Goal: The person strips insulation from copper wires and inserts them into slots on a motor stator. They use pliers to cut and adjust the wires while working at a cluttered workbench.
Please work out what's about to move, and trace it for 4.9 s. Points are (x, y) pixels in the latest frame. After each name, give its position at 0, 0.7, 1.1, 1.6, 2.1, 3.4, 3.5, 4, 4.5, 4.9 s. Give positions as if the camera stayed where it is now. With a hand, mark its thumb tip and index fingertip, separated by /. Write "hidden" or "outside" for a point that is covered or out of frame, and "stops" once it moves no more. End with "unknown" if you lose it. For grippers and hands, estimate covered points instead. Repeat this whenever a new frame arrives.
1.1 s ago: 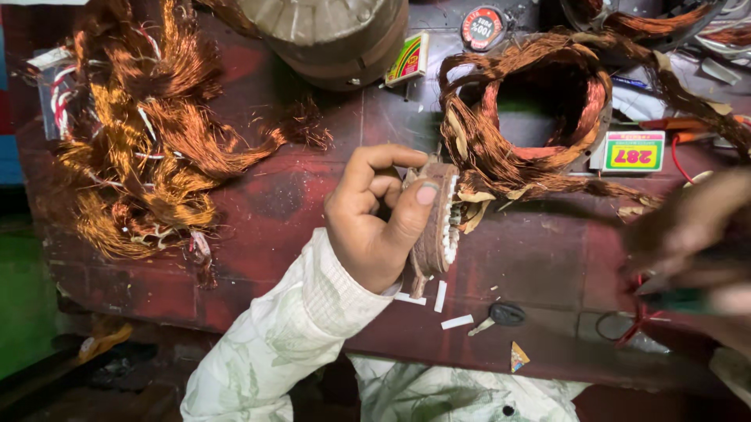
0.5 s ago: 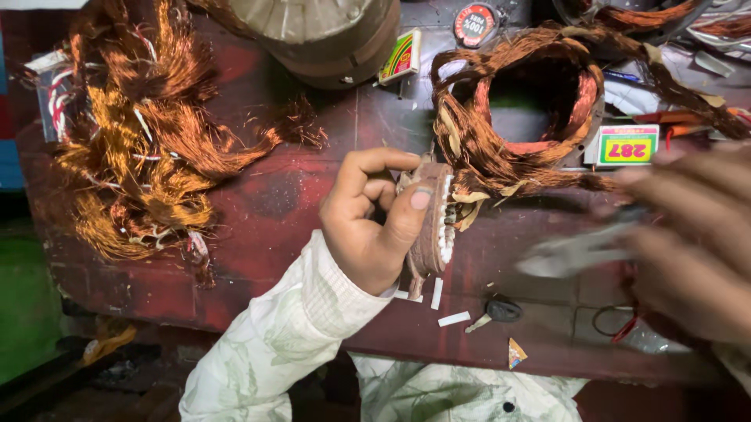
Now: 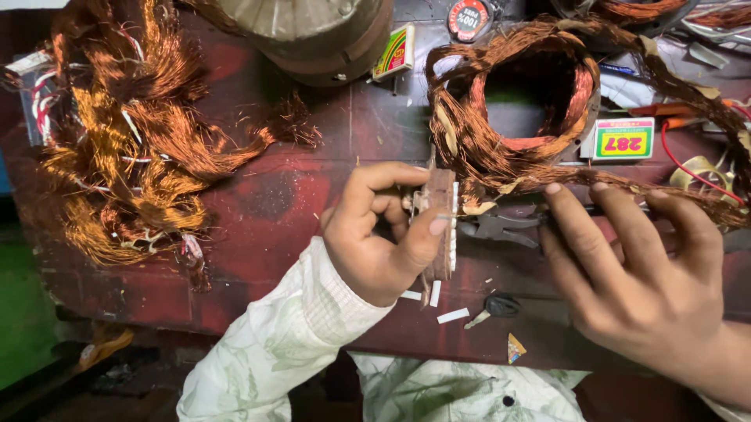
small motor stator with white slot insulation: (439, 223) (444, 225) (443, 229) (455, 232) (451, 229) (445, 225) (446, 229) (448, 225) (442, 231) (445, 233)
left hand: (442, 217)/(413, 173) (447, 225)/(416, 188) (446, 220)/(415, 185) (464, 238)/(433, 195) (461, 228)/(434, 187) (444, 215)/(421, 184) (447, 221)/(422, 185) (449, 221)/(422, 181) (438, 218)/(411, 190) (442, 227)/(413, 192)
right hand: (567, 246)/(561, 218) (572, 257)/(578, 219) (569, 259)/(567, 226) (575, 258)/(575, 222) (575, 245)/(585, 231) (572, 255)/(554, 226) (573, 265)/(553, 229) (573, 259)/(566, 221) (566, 250)/(580, 226) (570, 245)/(574, 218)

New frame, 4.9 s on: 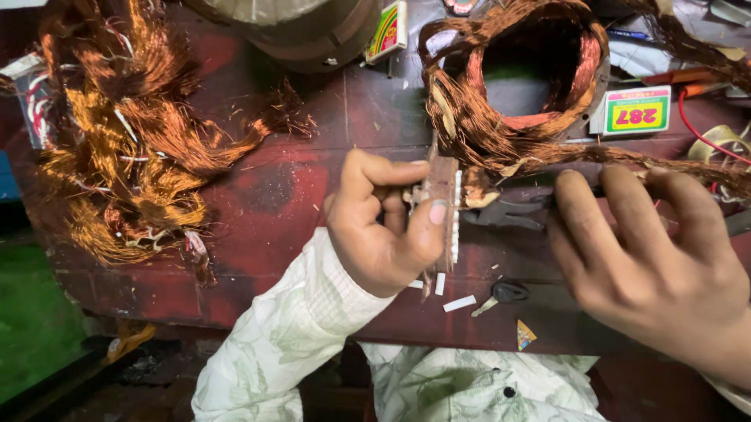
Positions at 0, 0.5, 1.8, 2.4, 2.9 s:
green-handled cutting pliers: (537, 216) (537, 217) (518, 264) (606, 276) (509, 210)
left hand: (439, 207)/(408, 173) (444, 235)/(384, 182) (459, 273)/(397, 163) (439, 247)/(399, 169) (454, 250)/(402, 183)
right hand: (576, 221)/(581, 193) (573, 227)/(576, 199) (554, 268)/(551, 245) (589, 285)/(618, 250) (493, 223)/(521, 199)

